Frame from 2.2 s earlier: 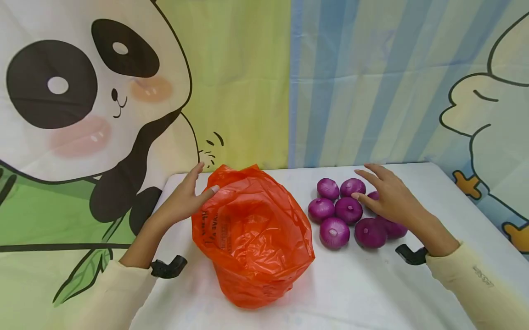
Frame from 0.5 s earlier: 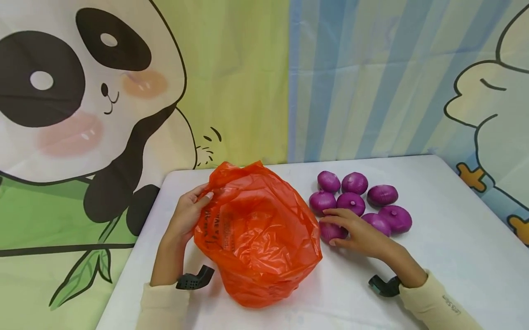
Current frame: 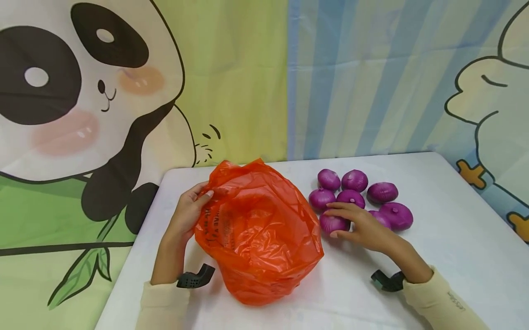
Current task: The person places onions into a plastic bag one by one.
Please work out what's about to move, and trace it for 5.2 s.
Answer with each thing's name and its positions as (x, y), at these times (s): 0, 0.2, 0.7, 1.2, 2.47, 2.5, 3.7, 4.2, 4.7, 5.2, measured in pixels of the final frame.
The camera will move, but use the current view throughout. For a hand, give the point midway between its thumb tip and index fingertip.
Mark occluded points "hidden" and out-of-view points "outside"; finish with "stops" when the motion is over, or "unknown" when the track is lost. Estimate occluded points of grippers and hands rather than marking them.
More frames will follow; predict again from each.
red plastic bag: (259, 233) (260, 233) (261, 233) (264, 236) (271, 244) (272, 244) (273, 248) (272, 246) (273, 242) (273, 241)
purple onion: (335, 223) (336, 215) (338, 186) (317, 172) (250, 206) (250, 206) (252, 229) stops
right hand: (328, 227) (330, 218) (334, 189) (316, 176) (245, 210) (245, 210) (245, 231) (250, 228) (276, 214) (304, 199)

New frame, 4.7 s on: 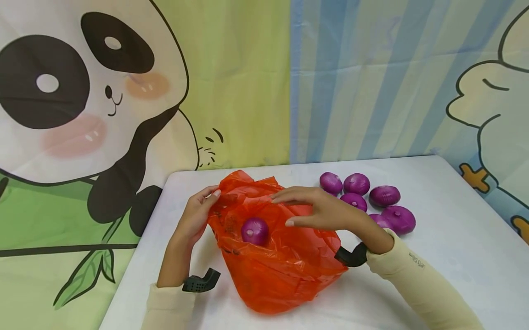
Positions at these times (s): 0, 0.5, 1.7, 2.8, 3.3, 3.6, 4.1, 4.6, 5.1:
purple onion: (323, 200) (323, 200) (323, 200) (324, 202) (323, 194) (322, 187) (317, 178) (301, 189) (282, 220)
right hand: (278, 216) (306, 201) (321, 193) (317, 204) (318, 196) (317, 188) (316, 179) (306, 191) (285, 221)

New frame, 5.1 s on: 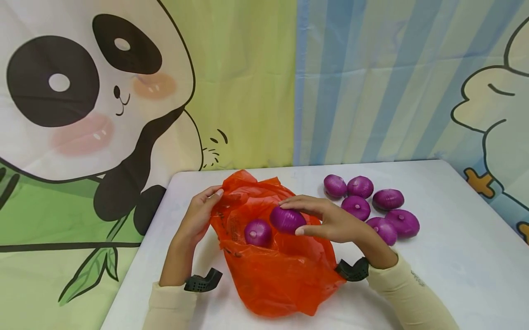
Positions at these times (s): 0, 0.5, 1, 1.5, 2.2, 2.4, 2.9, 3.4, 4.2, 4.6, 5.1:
purple onion: (287, 219) (285, 219) (280, 225) (283, 243) stops
right hand: (288, 221) (281, 222) (272, 226) (273, 225) (280, 211) (287, 208) (308, 205) (332, 213) (373, 220) (385, 220) (374, 232)

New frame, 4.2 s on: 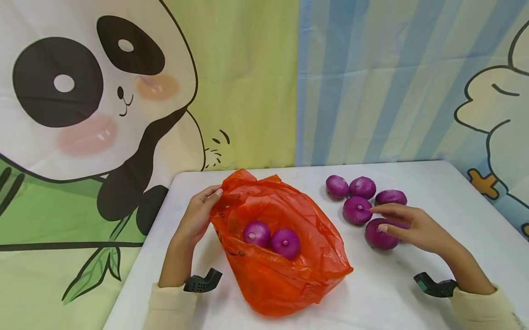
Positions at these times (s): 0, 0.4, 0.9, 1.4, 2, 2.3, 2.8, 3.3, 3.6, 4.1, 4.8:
purple onion: (381, 234) (381, 234) (381, 235) (380, 238) (379, 239) (378, 240) (375, 238) (373, 235) (365, 227) (346, 206) (318, 200)
right hand: (375, 221) (387, 221) (376, 233) (374, 236) (373, 237) (373, 237) (371, 235) (370, 228) (363, 221) (346, 200) (323, 195)

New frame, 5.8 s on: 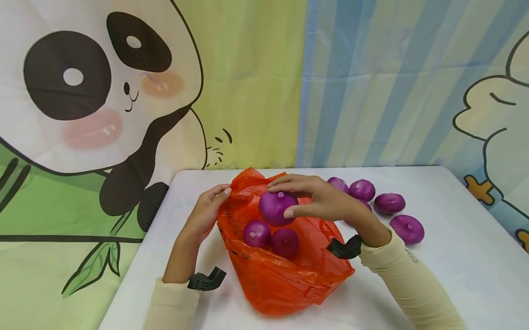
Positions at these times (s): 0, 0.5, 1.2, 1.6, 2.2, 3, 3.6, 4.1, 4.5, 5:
purple onion: (278, 207) (270, 219) (275, 227) hidden hidden hidden hidden hidden hidden hidden
right hand: (275, 206) (264, 217) (268, 222) (270, 223) (286, 210) (319, 193) (345, 192) (352, 195) (350, 202) (347, 213)

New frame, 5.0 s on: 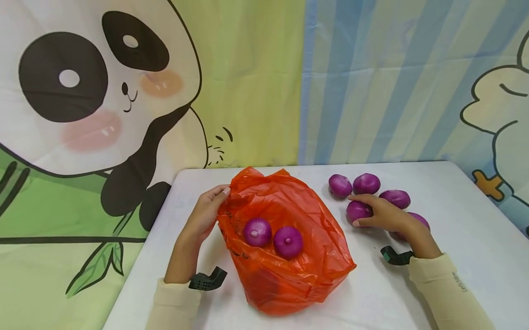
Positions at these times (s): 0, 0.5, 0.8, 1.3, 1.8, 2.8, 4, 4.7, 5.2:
purple onion: (359, 213) (359, 212) (358, 207) (356, 204) (354, 199) (341, 191) (286, 217) stops
right hand: (350, 212) (351, 211) (350, 207) (349, 202) (348, 196) (335, 187) (282, 215) (278, 223) (280, 223)

